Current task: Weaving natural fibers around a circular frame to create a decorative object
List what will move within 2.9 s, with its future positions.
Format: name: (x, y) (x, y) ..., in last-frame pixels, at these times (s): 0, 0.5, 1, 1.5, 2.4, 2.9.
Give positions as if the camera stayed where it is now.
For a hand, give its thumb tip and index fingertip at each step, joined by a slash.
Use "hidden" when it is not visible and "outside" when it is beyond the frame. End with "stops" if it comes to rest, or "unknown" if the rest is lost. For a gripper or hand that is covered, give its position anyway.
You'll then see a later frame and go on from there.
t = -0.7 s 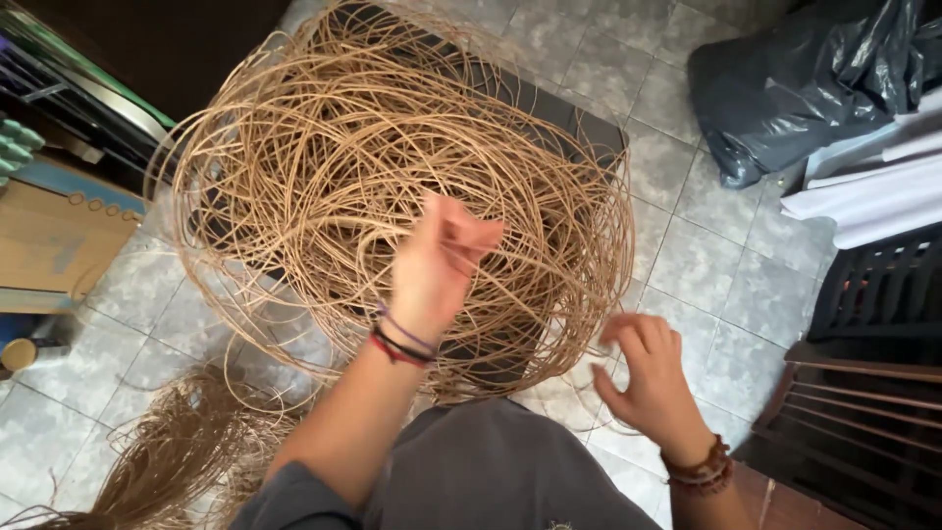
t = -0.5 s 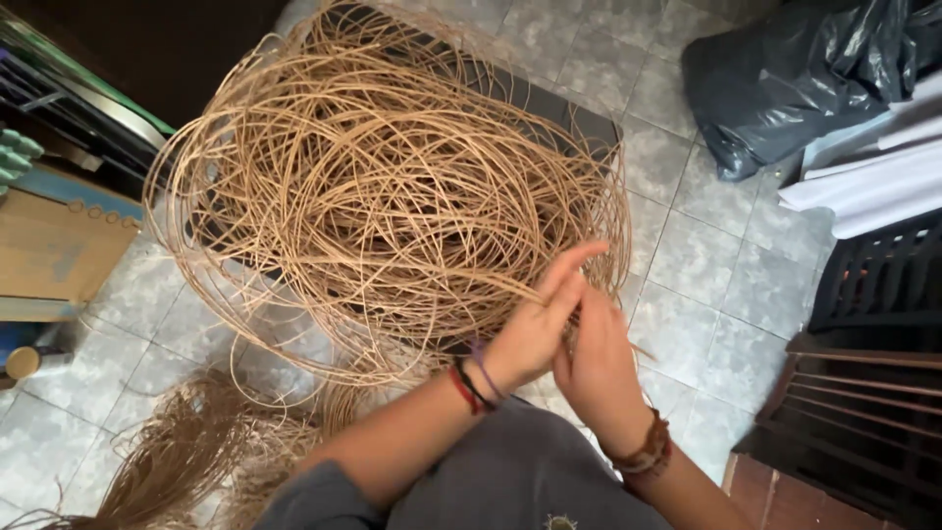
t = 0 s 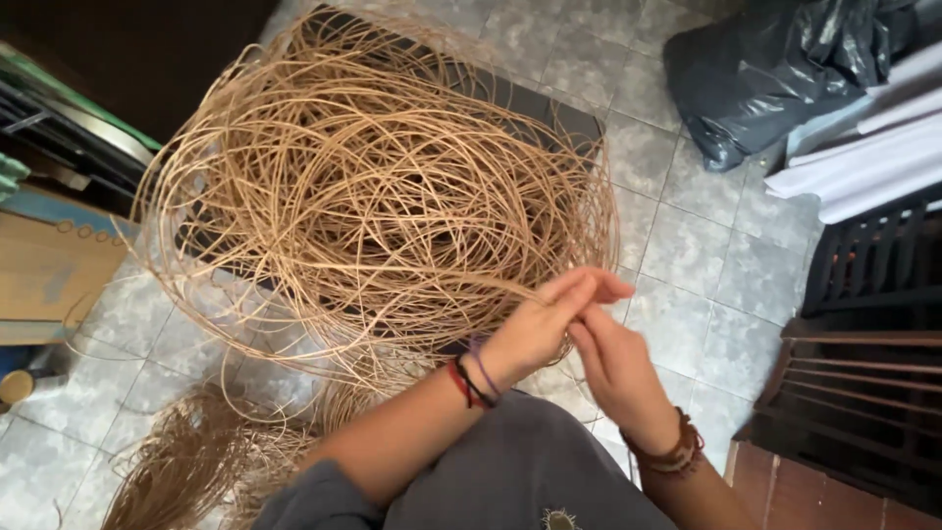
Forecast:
small bunch of tan fiber strands: (530, 294) (579, 303) (568, 312) (547, 333) outside outside
left hand: (579, 271)/(614, 288) (566, 263)/(598, 273) (530, 244)/(571, 274) (497, 322)/(544, 312) outside outside
right hand: (581, 331)/(571, 329) (614, 335)/(610, 351) (609, 349)/(608, 372) (606, 357)/(596, 379) outside outside

